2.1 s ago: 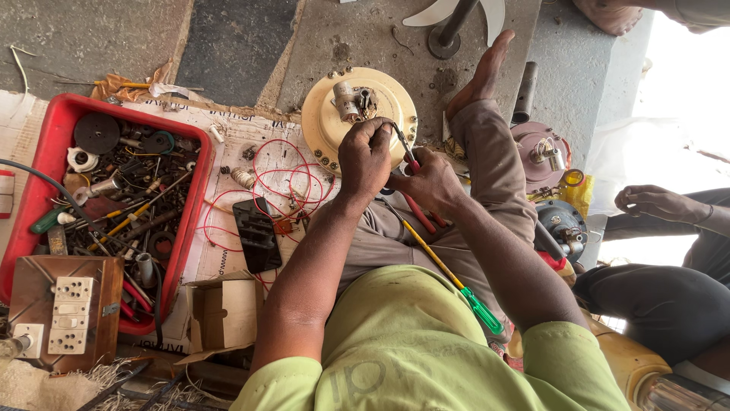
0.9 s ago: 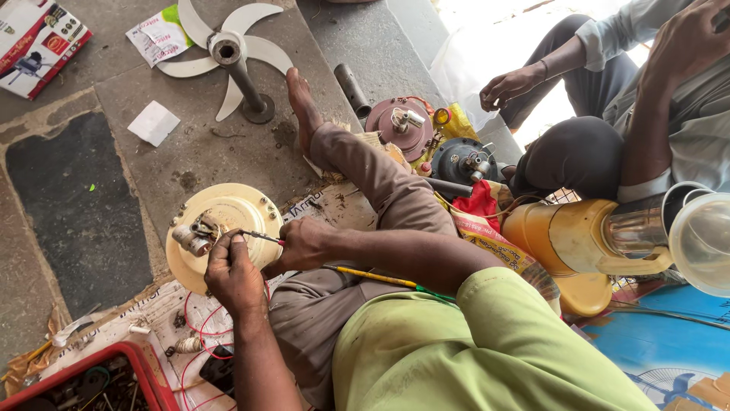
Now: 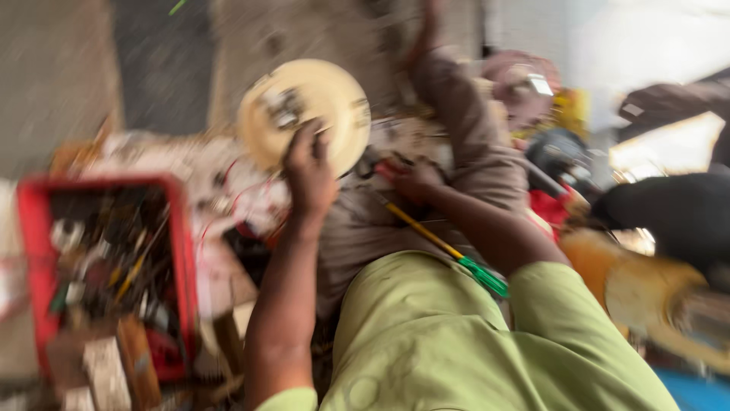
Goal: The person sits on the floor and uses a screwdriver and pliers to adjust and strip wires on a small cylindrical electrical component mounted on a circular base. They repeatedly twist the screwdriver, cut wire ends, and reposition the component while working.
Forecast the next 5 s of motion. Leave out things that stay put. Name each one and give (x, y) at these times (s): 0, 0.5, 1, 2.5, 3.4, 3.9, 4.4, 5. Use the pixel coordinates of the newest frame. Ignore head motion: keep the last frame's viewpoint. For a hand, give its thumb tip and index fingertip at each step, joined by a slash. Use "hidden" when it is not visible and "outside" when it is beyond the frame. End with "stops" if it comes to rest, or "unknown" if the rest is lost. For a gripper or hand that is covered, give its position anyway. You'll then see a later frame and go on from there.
cream ceiling fan motor with capacitor: (303, 118) (288, 122) (314, 119) (312, 118) (309, 126) (316, 128) (304, 121) (276, 127)
small red-handled wire cutter: (386, 169) (400, 165) stops
left hand: (321, 134)/(319, 122) (318, 140)/(316, 130) (324, 149)/(327, 137) (314, 148)/(308, 136) (313, 147)/(306, 133) (315, 149)/(311, 134) (317, 151)/(310, 137) (297, 137)/(290, 134)
right hand: (392, 191)/(399, 178) (343, 141)/(337, 130) (329, 147)/(327, 143) (321, 144)/(325, 141) (311, 135)/(319, 144) (319, 150)/(311, 134) (320, 140)/(322, 137) (387, 139)/(389, 142)

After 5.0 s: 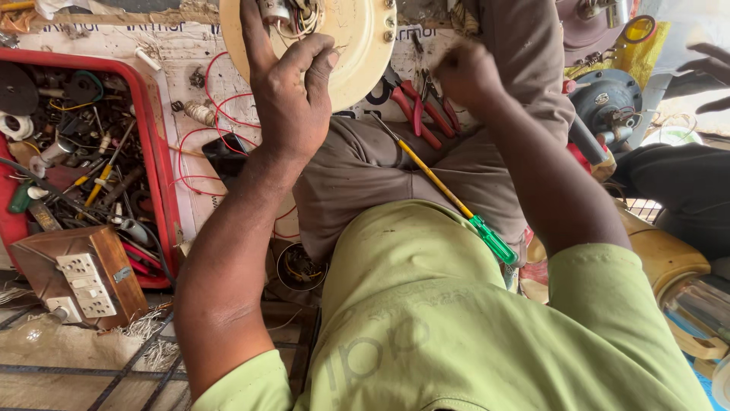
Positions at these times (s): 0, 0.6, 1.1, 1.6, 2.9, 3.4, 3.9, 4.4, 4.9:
cream ceiling fan motor with capacitor: (308, 32) (313, 56) (305, 54) (310, 30) (308, 35) (323, 18) (364, 22) (357, 31) (356, 29)
small yellow screwdriver: hidden (476, 65) (476, 65) hidden (331, 64) (392, 23) (387, 40) (426, 33) (423, 26)
left hand: (334, 52)/(325, 45) (315, 46)/(311, 35) (314, 43)/(308, 36) (327, 62)/(315, 36) (291, 31)/(297, 31) (309, 52)/(318, 29) (369, 45)/(370, 29) (367, 41)/(362, 18) (365, 38)/(362, 20)
right hand: (437, 65)/(438, 69) (455, 121)/(457, 114) (458, 93)/(453, 74) (455, 93)/(453, 80) (300, 74)/(302, 59) (368, 22)/(372, 26) (373, 39)/(377, 49) (373, 33)/(374, 18) (382, 10)/(372, 33)

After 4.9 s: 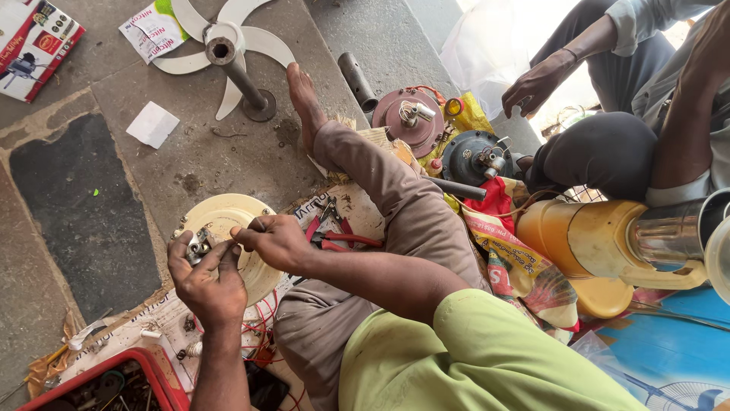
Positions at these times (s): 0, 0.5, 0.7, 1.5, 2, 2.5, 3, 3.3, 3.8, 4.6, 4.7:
cream ceiling fan motor with capacitor: (228, 249) (230, 248) (224, 249) (210, 264) (214, 267) (239, 260) (231, 264) (234, 254) (229, 259) (233, 253) (234, 255)
small red-handled wire cutter: (327, 217) (327, 217) (327, 217) (327, 217) (327, 217) (327, 217) (353, 221) (384, 215) (420, 233) stops
left hand: (238, 249)/(228, 243) (239, 247)/(230, 243) (239, 245)/(232, 242) (234, 249)/(229, 246) (238, 258)/(229, 259) (252, 252)/(245, 250) (245, 258)/(237, 256) (239, 262)/(225, 255) (234, 259)/(227, 251) (230, 253)/(223, 245) (231, 253)/(225, 245)
right hand: (235, 231)/(244, 242) (232, 235)/(242, 240) (230, 228)/(249, 239) (244, 237)/(243, 227) (348, 237)/(358, 233) (301, 246)/(315, 231) (357, 231)/(356, 216) (408, 220)/(386, 209) (443, 238)/(419, 231) (427, 249)/(414, 225) (425, 251)/(414, 222)

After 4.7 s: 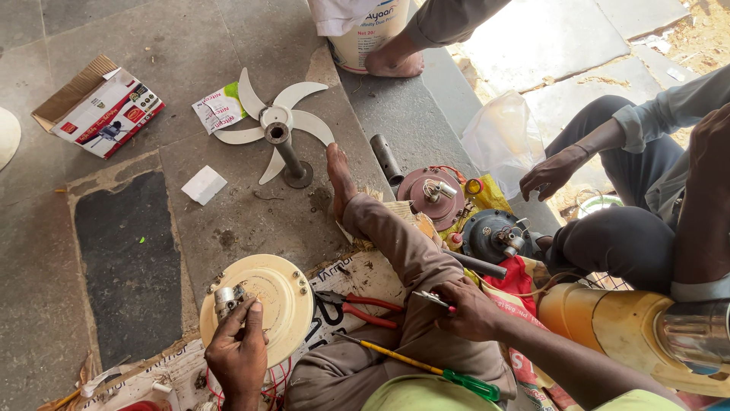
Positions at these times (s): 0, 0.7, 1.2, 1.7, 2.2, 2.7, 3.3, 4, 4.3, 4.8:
cream ceiling fan motor with capacitor: (258, 311) (241, 313) (231, 322) (235, 321) (235, 318) (237, 318) (241, 316) stops
small red-handled wire cutter: (436, 301) (333, 274) (291, 279) (293, 278) (298, 275) (303, 274) (302, 275) (309, 274) (312, 272) (315, 269)
left hand: (256, 308)/(250, 299) (248, 303)/(248, 296) (246, 298)/(248, 289) (252, 298)/(254, 289) (255, 297)/(256, 288) (253, 297)/(256, 288) (261, 299)/(260, 287) (266, 303)/(262, 289) stops
right hand: (441, 322)/(431, 291) (324, 314)/(315, 281) (294, 327)/(280, 274) (299, 323)/(280, 267) (301, 331)/(283, 273) (304, 334)/(283, 289) (299, 339)/(286, 306) (306, 338)/(287, 297) (312, 334)/(292, 298) (311, 331)/(302, 293)

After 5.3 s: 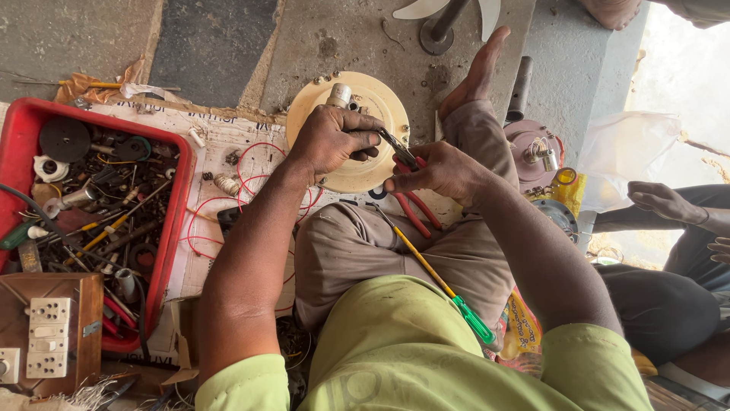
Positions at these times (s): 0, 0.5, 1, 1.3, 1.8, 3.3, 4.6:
cream ceiling fan motor with capacitor: (348, 131) (349, 132) (350, 130) (350, 129) (347, 127) (389, 131) (357, 130)
small red-handled wire cutter: (403, 153) (403, 152) (406, 148) (436, 137) (419, 198) (419, 198) (414, 190)
left hand: (377, 140)/(382, 127) (378, 139)/(385, 128) (380, 135)/(383, 122) (379, 131)/(382, 122) (370, 130)/(369, 120) (384, 128)/(386, 119) (364, 152)/(363, 142)
right hand: (387, 190)/(396, 178) (384, 187)/(398, 180) (389, 174)/(397, 174) (412, 160)/(421, 158) (419, 176)/(437, 161) (392, 124)/(391, 126) (396, 209)/(414, 198)

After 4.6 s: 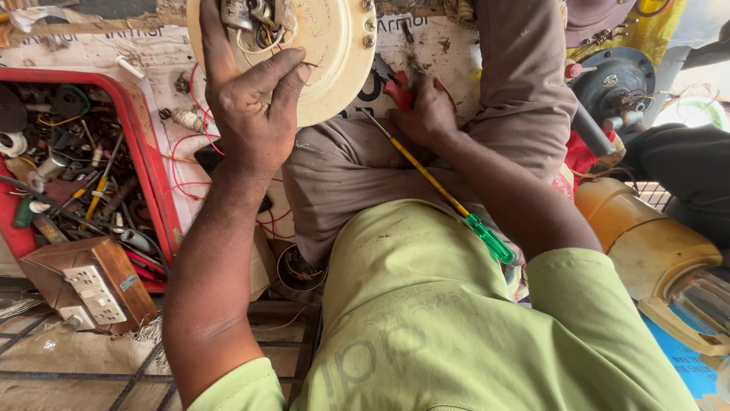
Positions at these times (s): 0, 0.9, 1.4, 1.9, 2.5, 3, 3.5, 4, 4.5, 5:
cream ceiling fan motor with capacitor: (283, 40) (276, 45) (274, 55) (281, 73) (364, 165) (365, 171) (383, 196) stops
small red-handled wire cutter: (413, 74) (398, 59) stops
small yellow screwdriver: hidden hidden (450, 75) (456, 87) (467, 112) (434, 144) (457, 146) (447, 174) (425, 181) (419, 178)
left hand: (305, 72)/(297, 58) (301, 71)/(294, 55) (281, 55)/(273, 45) (208, 96)/(212, 86) (287, 150)/(287, 124) (304, 145)/(313, 148) (310, 154)/(310, 151) (396, 200)/(381, 167) (373, 191)/(372, 167) (363, 182)/(368, 165)
right hand: (390, 112)/(413, 88) (446, 95)/(459, 82) (445, 75)/(450, 62) (382, 88)/(380, 80) (448, 146)/(441, 115) (423, 168)/(429, 173) (443, 173)/(449, 175) (454, 185)/(451, 171) (434, 191)/(429, 178) (430, 176)/(427, 174)

